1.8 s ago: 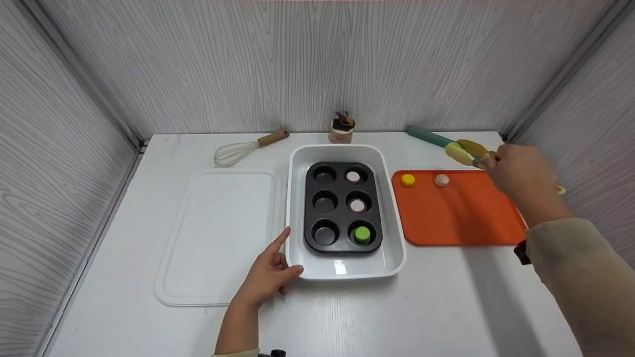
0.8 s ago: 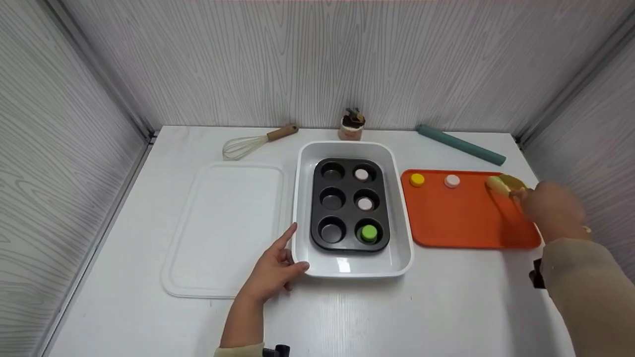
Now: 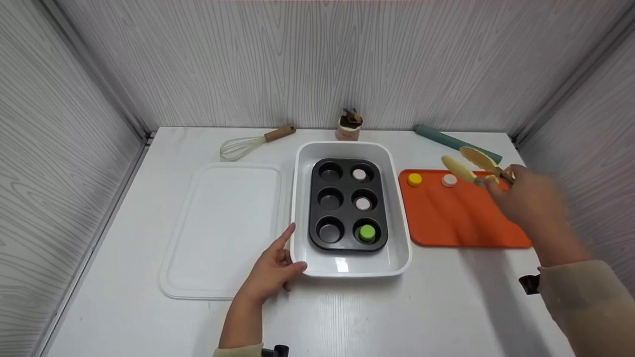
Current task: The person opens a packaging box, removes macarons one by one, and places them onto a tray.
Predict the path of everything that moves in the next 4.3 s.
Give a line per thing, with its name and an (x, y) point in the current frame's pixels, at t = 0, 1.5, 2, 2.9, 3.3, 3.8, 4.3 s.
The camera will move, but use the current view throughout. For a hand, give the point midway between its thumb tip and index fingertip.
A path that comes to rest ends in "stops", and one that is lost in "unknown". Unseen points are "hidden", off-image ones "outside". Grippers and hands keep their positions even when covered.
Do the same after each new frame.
yellow tongs: (486, 175) (399, 231) (394, 232) (415, 219) (453, 213) (466, 233) (461, 237)
green macaron: (367, 232) (367, 232) (367, 233) (379, 215) (413, 205) (430, 224) (426, 231)
right hand: (491, 176) (403, 230) (395, 230) (419, 219) (457, 212) (468, 230) (462, 234)

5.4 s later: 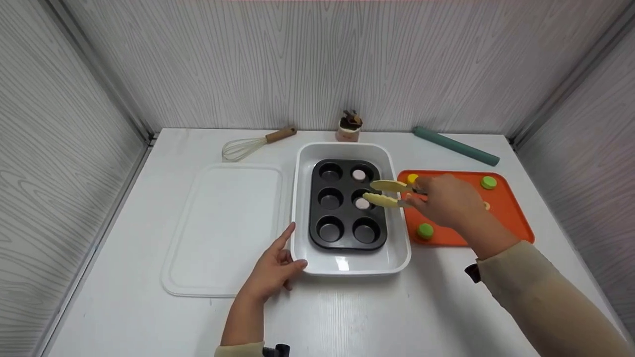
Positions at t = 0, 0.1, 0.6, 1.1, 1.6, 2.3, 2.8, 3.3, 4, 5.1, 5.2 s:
yellow tongs: (404, 195) (400, 195) (389, 200) (388, 197) (387, 200) (397, 199) (450, 207) (487, 229) (500, 244) (416, 182) (407, 178)
pale pink macaron: (362, 203) (362, 203) (362, 203) (362, 203) (361, 200) (368, 194) (411, 194) (448, 214) (462, 230) stops
right hand: (406, 194) (402, 194) (392, 200) (390, 196) (389, 200) (402, 199) (453, 207) (486, 230) (500, 246) (419, 180) (409, 180)

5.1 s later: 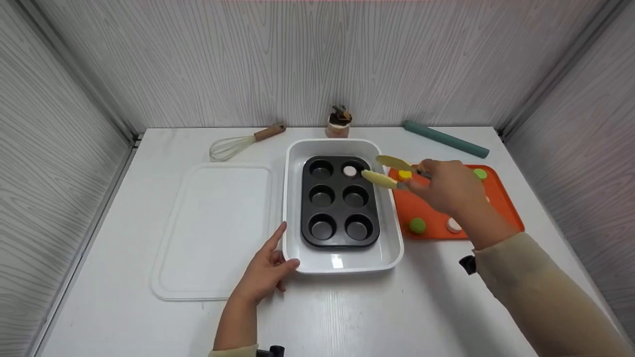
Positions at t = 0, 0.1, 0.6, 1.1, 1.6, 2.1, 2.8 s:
yellow tongs: (407, 177) (398, 173) (376, 174) (367, 171) (363, 171) (373, 169) (512, 202)
pale pink macaron: (349, 171) (349, 171) (349, 171) (349, 171) (350, 169) (352, 162) (478, 184)
right hand: (410, 175) (400, 175) (378, 175) (372, 173) (368, 173) (379, 170) (513, 203)

